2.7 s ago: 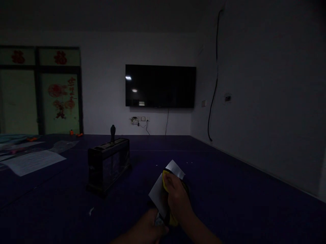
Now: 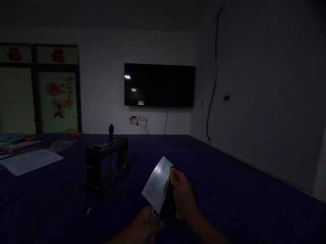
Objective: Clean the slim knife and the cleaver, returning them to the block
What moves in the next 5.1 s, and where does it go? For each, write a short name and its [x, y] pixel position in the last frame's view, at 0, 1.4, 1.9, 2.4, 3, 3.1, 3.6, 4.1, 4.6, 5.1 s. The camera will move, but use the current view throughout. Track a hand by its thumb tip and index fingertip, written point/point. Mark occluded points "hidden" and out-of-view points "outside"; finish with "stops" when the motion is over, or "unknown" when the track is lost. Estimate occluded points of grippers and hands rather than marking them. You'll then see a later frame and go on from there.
steel cleaver: [157, 188] [162, 192] [163, 197] [155, 185] [155, 175] [158, 178] [159, 178] [158, 181] [149, 177] [148, 177]
yellow and gray cloth: [181, 192] hidden [185, 187] [183, 193] [179, 199] [177, 202] [172, 213] [172, 213] [175, 195] [164, 205]
left hand: [165, 221]/[162, 218] [165, 233]/[162, 232] [164, 239]/[166, 228] [161, 218]/[157, 217] [149, 197]/[147, 194] [151, 198]/[147, 193] [157, 205]/[149, 196] [154, 204]/[153, 219] [150, 199]/[144, 221] [150, 199]/[143, 222]

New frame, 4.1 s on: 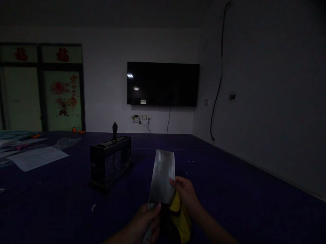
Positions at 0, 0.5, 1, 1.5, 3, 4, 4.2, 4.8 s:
steel cleaver: [162, 180] [154, 177] [152, 176] [153, 177] [154, 177] [152, 176] [150, 177] [156, 177]
yellow and gray cloth: [177, 215] [180, 195] [168, 204] [171, 206] [173, 205] [168, 204] stops
left hand: [159, 203]/[157, 219] [155, 199]/[149, 220] [155, 198]/[148, 221] [156, 201]/[148, 219] [155, 207]/[149, 215] [154, 204]/[148, 221] [152, 203]/[145, 218] [157, 206]/[150, 222]
right hand: [170, 179]/[168, 184] [183, 179]/[183, 169] [167, 199]/[158, 193] [164, 206]/[154, 197] [170, 200]/[158, 192] [162, 211]/[150, 201] [165, 208]/[153, 199] [163, 212]/[149, 202]

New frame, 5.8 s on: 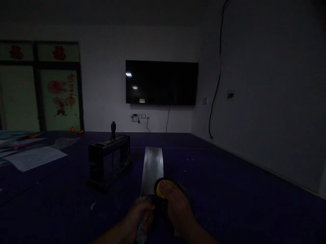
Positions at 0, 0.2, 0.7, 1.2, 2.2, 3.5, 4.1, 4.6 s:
steel cleaver: [152, 175] [152, 174] [154, 174] [155, 175] [160, 175] stops
yellow and gray cloth: [172, 201] [173, 207] [169, 201] [165, 201] [164, 204] [163, 201] [173, 201] [169, 201]
left hand: [153, 206]/[147, 213] [153, 206]/[146, 214] [154, 208]/[150, 214] [155, 207]/[149, 219] [161, 205]/[159, 214] [160, 208]/[162, 206] [159, 210]/[152, 216] [161, 209]/[154, 218]
right hand: [172, 198]/[159, 188] [172, 200]/[162, 199] [167, 200]/[154, 186] [161, 208]/[146, 192] [161, 210]/[145, 197] [158, 210]/[142, 196] [171, 196]/[160, 178] [166, 201]/[152, 181]

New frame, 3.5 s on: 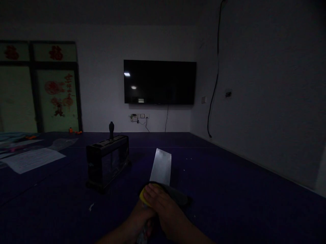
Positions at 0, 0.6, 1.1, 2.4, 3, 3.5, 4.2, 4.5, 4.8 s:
steel cleaver: [160, 176] [157, 177] [159, 175] [158, 177] [163, 176] [160, 178] [166, 181] [163, 181] [161, 180]
yellow and gray cloth: [162, 201] [172, 201] [168, 200] [173, 200] [167, 198] [173, 200] [171, 199] [172, 198] [175, 199]
left hand: [159, 208]/[161, 206] [158, 210]/[151, 216] [160, 209]/[153, 219] [159, 212]/[152, 217] [162, 213]/[156, 223] [159, 214]/[152, 220] [161, 219]/[156, 228] [160, 217]/[154, 227] [158, 217]/[154, 222]
right hand: [157, 210]/[141, 196] [170, 196]/[158, 178] [165, 200]/[151, 181] [172, 192]/[162, 176] [164, 197]/[151, 182] [171, 192]/[161, 177] [169, 195]/[157, 179] [170, 194]/[158, 177] [173, 191]/[164, 175]

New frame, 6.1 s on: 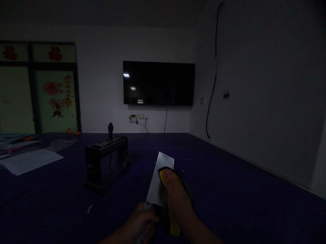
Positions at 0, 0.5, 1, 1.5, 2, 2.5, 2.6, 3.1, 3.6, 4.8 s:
steel cleaver: [160, 182] [163, 185] [163, 185] [165, 186] [165, 187] [163, 186] [163, 186] [166, 187] [167, 189] [168, 191]
yellow and gray cloth: [175, 198] [175, 196] [175, 195] [177, 195] [175, 195] [179, 192] [179, 193] [175, 194] [182, 190] [180, 191]
left hand: [157, 215]/[152, 221] [158, 221]/[154, 223] [157, 221]/[152, 225] [158, 221]/[155, 221] [159, 224]/[155, 223] [156, 222]/[152, 221] [156, 222]/[153, 219] [159, 223]/[155, 224] [158, 226]/[152, 227] [161, 226]/[153, 228]
right hand: [172, 190]/[164, 174] [174, 189]/[164, 173] [175, 187]/[166, 172] [177, 188]/[167, 171] [175, 187]/[163, 172] [180, 186]/[171, 167] [181, 186]/[171, 168] [174, 190]/[163, 173] [184, 182]/[175, 165] [179, 186]/[169, 170]

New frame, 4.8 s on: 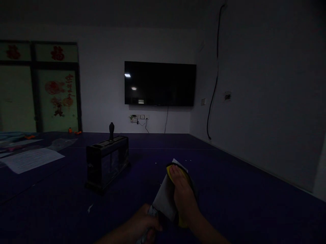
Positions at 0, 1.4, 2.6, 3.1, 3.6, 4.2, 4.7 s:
steel cleaver: [169, 191] [168, 190] [167, 188] [170, 196] [160, 181] [147, 173] [162, 183]
yellow and gray cloth: [181, 192] [185, 188] [179, 190] [185, 187] [168, 197] [172, 207] [177, 213]
left hand: [162, 227]/[154, 229] [160, 225]/[152, 227] [161, 223]/[155, 222] [161, 231]/[153, 232] [154, 214]/[146, 222] [148, 201]/[141, 213] [152, 216]/[149, 223]
right hand: [180, 187]/[170, 170] [185, 180]/[177, 163] [178, 184]/[167, 168] [185, 178]/[176, 163] [163, 205]/[148, 188] [164, 210]/[153, 209] [172, 180]/[167, 186]

